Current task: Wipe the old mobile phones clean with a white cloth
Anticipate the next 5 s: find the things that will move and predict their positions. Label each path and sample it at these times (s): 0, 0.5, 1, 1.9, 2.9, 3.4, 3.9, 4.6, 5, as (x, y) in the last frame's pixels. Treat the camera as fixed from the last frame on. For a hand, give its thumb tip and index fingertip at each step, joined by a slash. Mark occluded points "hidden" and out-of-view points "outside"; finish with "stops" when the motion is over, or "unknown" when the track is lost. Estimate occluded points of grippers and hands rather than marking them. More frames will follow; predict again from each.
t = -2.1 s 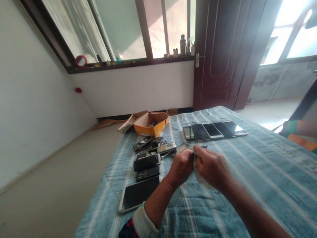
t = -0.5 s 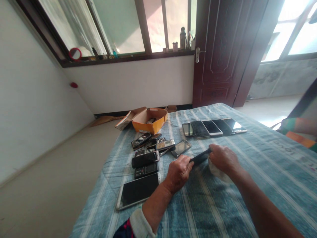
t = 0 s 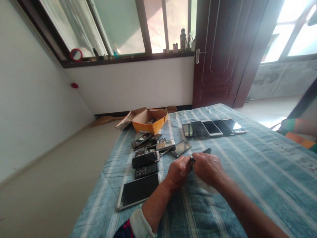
white cloth: (204, 184) (201, 186) (202, 186) (213, 174) (214, 174) (210, 176) (208, 180) (213, 177) (200, 187)
right hand: (199, 160)/(197, 162) (198, 161)/(195, 164) (199, 161)/(196, 163) (209, 156)/(207, 157) (210, 155)/(208, 157) (205, 158)/(204, 159) (203, 160)/(201, 162) (207, 157)/(205, 159) (195, 163)/(193, 165)

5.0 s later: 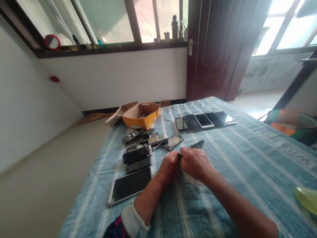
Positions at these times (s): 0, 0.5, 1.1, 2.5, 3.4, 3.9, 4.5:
white cloth: (191, 178) (195, 171) (201, 166) (199, 165) (190, 137) (193, 134) (199, 132)
right hand: (186, 156)/(184, 158) (193, 151)/(191, 152) (198, 147)/(197, 148) (196, 147)/(193, 147) (192, 146)/(188, 148) (194, 144)/(190, 146) (195, 142)/(192, 143)

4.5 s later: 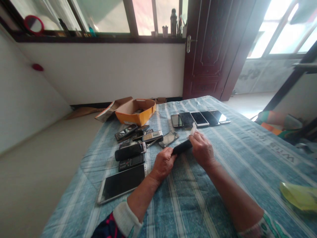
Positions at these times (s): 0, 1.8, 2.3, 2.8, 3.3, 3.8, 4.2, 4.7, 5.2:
black smartphone: (182, 147) (179, 148) (178, 148) (178, 149) (178, 149) (182, 146) (174, 143) (178, 142) (177, 141)
white cloth: (194, 130) (185, 133) (186, 134) (184, 133) (180, 137) (194, 130) (182, 132) (184, 131) (187, 127)
right hand: (189, 140)/(187, 141) (180, 143)/(179, 147) (179, 143)/(178, 147) (180, 144)/(178, 148) (176, 148)/(174, 150) (195, 137)/(189, 138) (187, 140)/(178, 135) stops

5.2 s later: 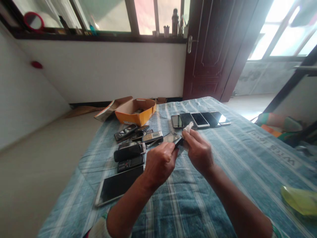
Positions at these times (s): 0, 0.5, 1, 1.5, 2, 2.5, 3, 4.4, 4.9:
white cloth: (188, 128) (188, 128) (182, 130) (179, 130) (179, 130) (181, 128) (181, 129) (183, 127) (189, 126)
left hand: (176, 148)/(174, 153) (181, 147)/(179, 151) (181, 146)/(180, 151) (181, 145)/(180, 151) (180, 145)/(180, 151) (182, 145)/(180, 151) (182, 145)/(181, 150) (183, 144)/(181, 150) (182, 153)/(179, 155)
right hand: (187, 140)/(179, 134) (188, 137)/(182, 136) (181, 143)/(174, 141) (179, 144)/(173, 141) (180, 144)/(173, 140) (183, 142)/(176, 138) (184, 142)/(176, 138) (182, 142)/(176, 137) (191, 136)/(184, 131)

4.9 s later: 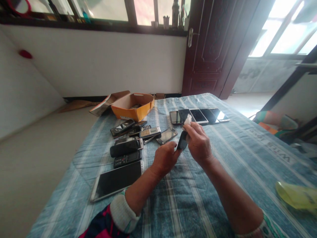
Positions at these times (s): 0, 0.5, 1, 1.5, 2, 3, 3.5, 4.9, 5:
black smartphone: (182, 141) (185, 141) (181, 147) (177, 152) (178, 149) (177, 150) (174, 151) (171, 152) (175, 150)
white cloth: (188, 122) (194, 144) (190, 150) (190, 139) (189, 133) (188, 133) (182, 137) (182, 142) (184, 136)
left hand: (180, 149)/(177, 152) (177, 152)/(174, 156) (174, 154)/(171, 157) (174, 152)/(170, 156) (173, 157)/(169, 157) (170, 157)/(167, 161) stops
right hand: (189, 133)/(182, 127) (198, 133)/(190, 127) (192, 140)/(184, 138) (181, 145)/(177, 150) (187, 141)/(181, 141) (186, 144)/(180, 140) (180, 150)/(173, 144) (175, 153)/(168, 148) (181, 148)/(174, 143)

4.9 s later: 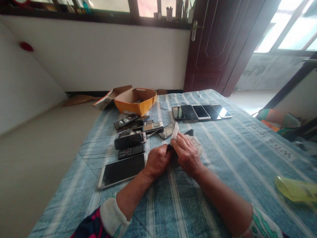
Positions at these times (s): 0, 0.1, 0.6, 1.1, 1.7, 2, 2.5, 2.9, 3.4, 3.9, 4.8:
black smartphone: (173, 146) (177, 144) (174, 145) (174, 149) (174, 150) (180, 147) (182, 144) (181, 145) (178, 149) (179, 148) (179, 145)
white cloth: (184, 136) (186, 130) (184, 134) (194, 142) (195, 143) (200, 136) (203, 133) (207, 139) (202, 141) (204, 141) (203, 139)
right hand: (177, 147)/(171, 141) (183, 142)/(176, 137) (178, 145)/(173, 141) (174, 147)/(171, 150) (175, 147)/(173, 151) (188, 139)/(184, 143) (197, 136)/(190, 135) (191, 137)/(187, 141) (183, 142)/(180, 147) (185, 141)/(181, 146) (185, 139)/(181, 141)

